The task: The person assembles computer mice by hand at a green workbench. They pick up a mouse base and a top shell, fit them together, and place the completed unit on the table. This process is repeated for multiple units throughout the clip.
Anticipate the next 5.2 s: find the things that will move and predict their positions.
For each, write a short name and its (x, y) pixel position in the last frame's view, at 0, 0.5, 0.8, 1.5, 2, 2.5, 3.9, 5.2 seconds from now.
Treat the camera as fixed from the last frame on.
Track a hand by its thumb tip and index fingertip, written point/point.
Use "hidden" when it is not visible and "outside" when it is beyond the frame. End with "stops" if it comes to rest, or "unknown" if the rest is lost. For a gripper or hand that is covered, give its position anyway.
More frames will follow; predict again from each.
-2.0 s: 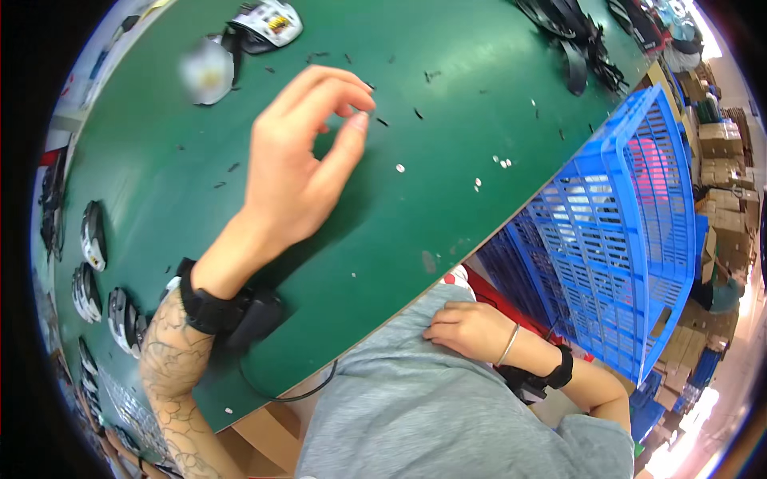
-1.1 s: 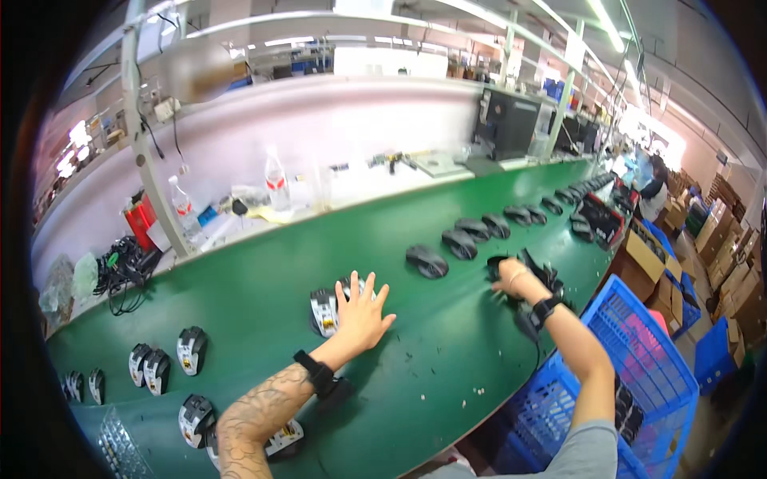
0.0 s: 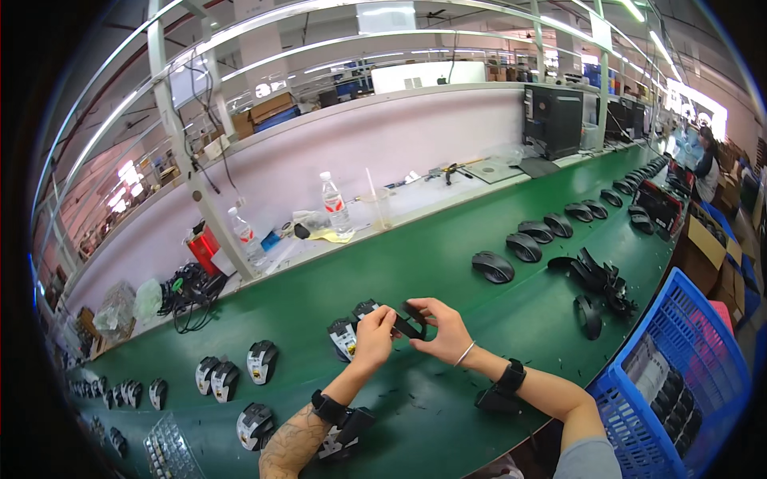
white and black mouse base: (367, 311) (367, 311) (384, 314) (400, 327) (408, 330) (398, 329) (466, 288) (466, 288)
black mouse top shell: (409, 321) (424, 323) (430, 316) (414, 329) (416, 331) (403, 327) (467, 285) (467, 285)
black mouse top shell: (561, 263) (561, 263) (561, 263) (561, 263) (561, 263) (561, 263) (559, 263) (417, 339)
left hand: (392, 311)/(399, 319) (386, 334)/(350, 312) (393, 330)/(356, 299) (395, 328)/(387, 315) (420, 335)/(394, 315) (404, 327)/(385, 313) (376, 321)/(392, 328) (414, 319)/(430, 330)
right hand: (413, 340)/(410, 303) (431, 336)/(424, 315) (438, 330)/(432, 311) (416, 351)/(428, 311) (418, 351)/(424, 313) (433, 323)/(422, 337) (548, 283)/(551, 273) (432, 352)/(421, 318)

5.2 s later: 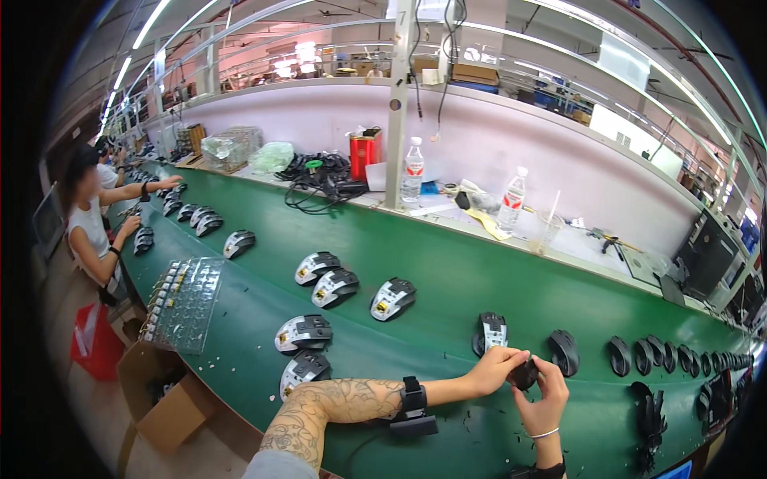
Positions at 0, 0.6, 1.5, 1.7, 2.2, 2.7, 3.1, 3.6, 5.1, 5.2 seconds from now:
white and black mouse base: (490, 333) (495, 339) (519, 366) (518, 369) (514, 355) (503, 333) (490, 318) (528, 349) stops
black mouse top shell: (523, 374) (534, 373) (526, 365) (524, 368) (521, 354) (509, 336) (493, 320) (529, 348) stops
left hand: (526, 353)/(528, 371) (509, 343)/(477, 312) (508, 362)/(504, 353) (511, 367)/(502, 356) (505, 354)/(497, 337) (509, 299)/(505, 304) (491, 316)/(486, 289) (460, 444)/(493, 398) (470, 476)/(494, 443) (470, 476)/(494, 443)
right hand: (517, 390)/(535, 358) (528, 388)/(536, 368) (503, 388)/(533, 365) (503, 391)/(527, 367) (528, 374)/(509, 370) (538, 387)/(548, 371) unknown

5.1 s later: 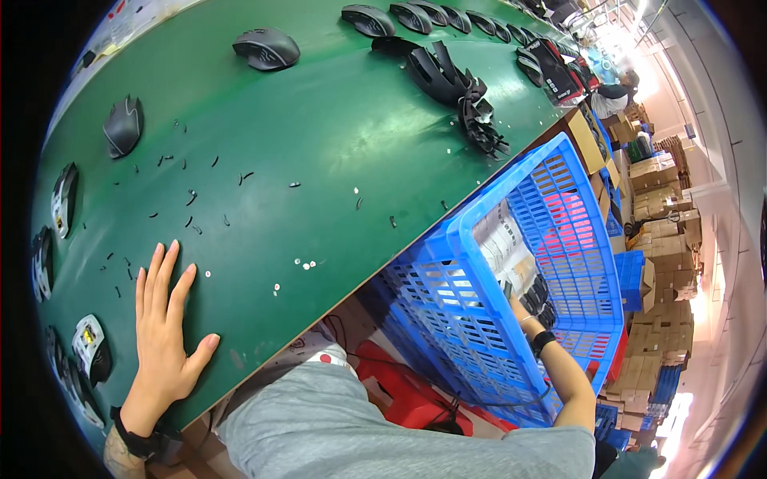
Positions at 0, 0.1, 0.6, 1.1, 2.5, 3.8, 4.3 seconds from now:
stack of black mouse shells: hidden hidden hidden hidden (601, 226) (317, 119) (327, 116)
left hand: (210, 335)/(187, 267) (210, 335)/(188, 267) (212, 334)/(189, 267) (209, 332)/(189, 266) (215, 335)/(196, 270) (138, 293)/(123, 232) (63, 217)/(78, 225)
right hand: (489, 317)/(502, 291) (489, 316)/(506, 288) (495, 321)/(509, 304) (495, 325)/(507, 308) (590, 265)/(602, 216) (298, 172)/(271, 114) (103, 239)/(65, 170)

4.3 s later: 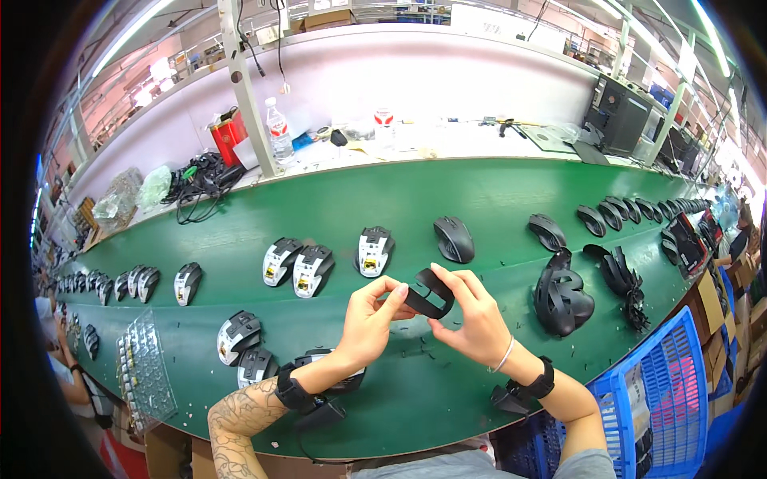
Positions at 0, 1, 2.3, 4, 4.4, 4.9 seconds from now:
white and black mouse base: (375, 250) (397, 240) (421, 262) (437, 259) (441, 257) (435, 259)
black mouse top shell: (430, 295) (463, 259) (430, 255) (445, 254) (448, 251) (442, 254)
left hand: (405, 285)/(411, 297) (406, 234)/(392, 227) (426, 265)/(410, 249) (391, 246)/(392, 246) (389, 242)/(390, 248) (389, 236)/(397, 243)
right hand: (438, 318)/(437, 265) (461, 286)/(465, 249) (451, 277)/(445, 282) (462, 273)/(464, 269) (464, 275)/(469, 271) (462, 274)/(458, 280)

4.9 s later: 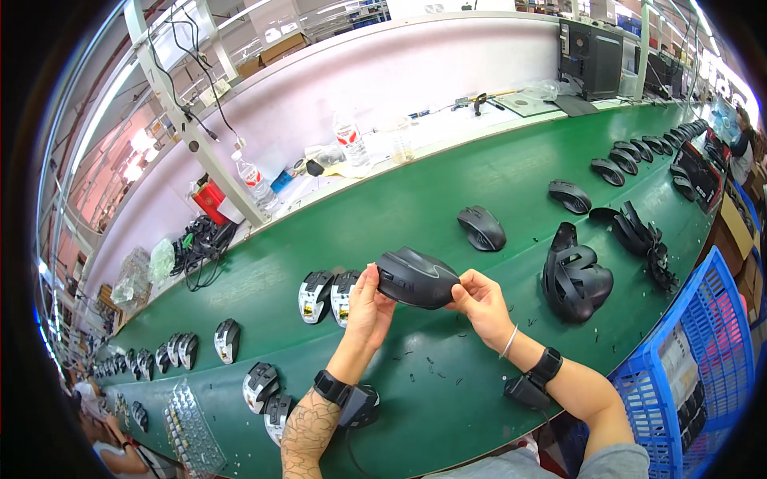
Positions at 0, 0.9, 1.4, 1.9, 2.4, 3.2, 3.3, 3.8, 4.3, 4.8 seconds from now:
white and black mouse base: (416, 280) (423, 290) (464, 246) stops
black mouse top shell: (419, 274) (424, 284) (465, 243) stops
white and black mouse base: (345, 297) (345, 297) (345, 297) (345, 297) (345, 297) (345, 297) (345, 297) (375, 287) (396, 286) (426, 299)
black mouse top shell: hidden hidden hidden (566, 239) (453, 289) (441, 296) (444, 293) (449, 285) (447, 282) (437, 294)
white and black mouse base: (315, 296) (315, 296) (315, 296) (315, 296) (315, 296) (339, 276) (330, 279) (310, 309) stops
left hand: (370, 264)/(382, 267) (367, 270)/(399, 289) unknown
right hand: (454, 285)/(453, 291) (443, 299)/(442, 282) (476, 270)/(479, 239) (553, 269)/(554, 256) (459, 299)/(457, 264) (443, 319)/(437, 288) (446, 317)/(442, 289) (453, 313)/(446, 279) (444, 310)/(461, 259) (435, 321)/(444, 278)

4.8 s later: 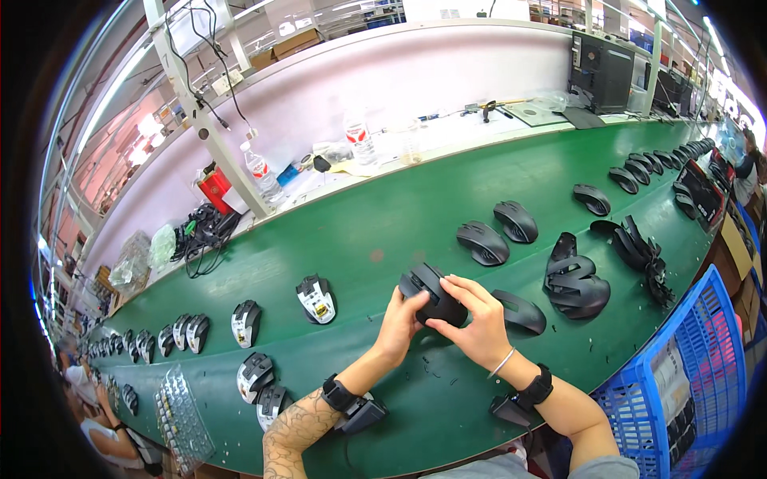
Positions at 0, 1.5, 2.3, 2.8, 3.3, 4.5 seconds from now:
white and black mouse base: (429, 297) (424, 290) (430, 284) (441, 278) (450, 260) (450, 260)
black mouse top shell: (437, 295) (431, 286) (432, 277) (443, 272) (451, 257) (451, 257)
white and black mouse base: (316, 299) (316, 299) (316, 299) (316, 299) (316, 299) (361, 297)
black mouse top shell: (521, 311) (521, 311) (521, 311) (521, 311) (497, 305) (438, 302)
left hand: (421, 289)/(423, 278) (414, 293)/(412, 277) (373, 269)/(429, 290) (422, 285)/(432, 303) (431, 253)/(422, 258) (387, 277)/(371, 271)
right hand: (434, 321)/(445, 279) (452, 293)/(452, 303) (466, 280)/(452, 296) (462, 282)/(455, 297) (500, 313)/(502, 291) (444, 319)/(441, 283)

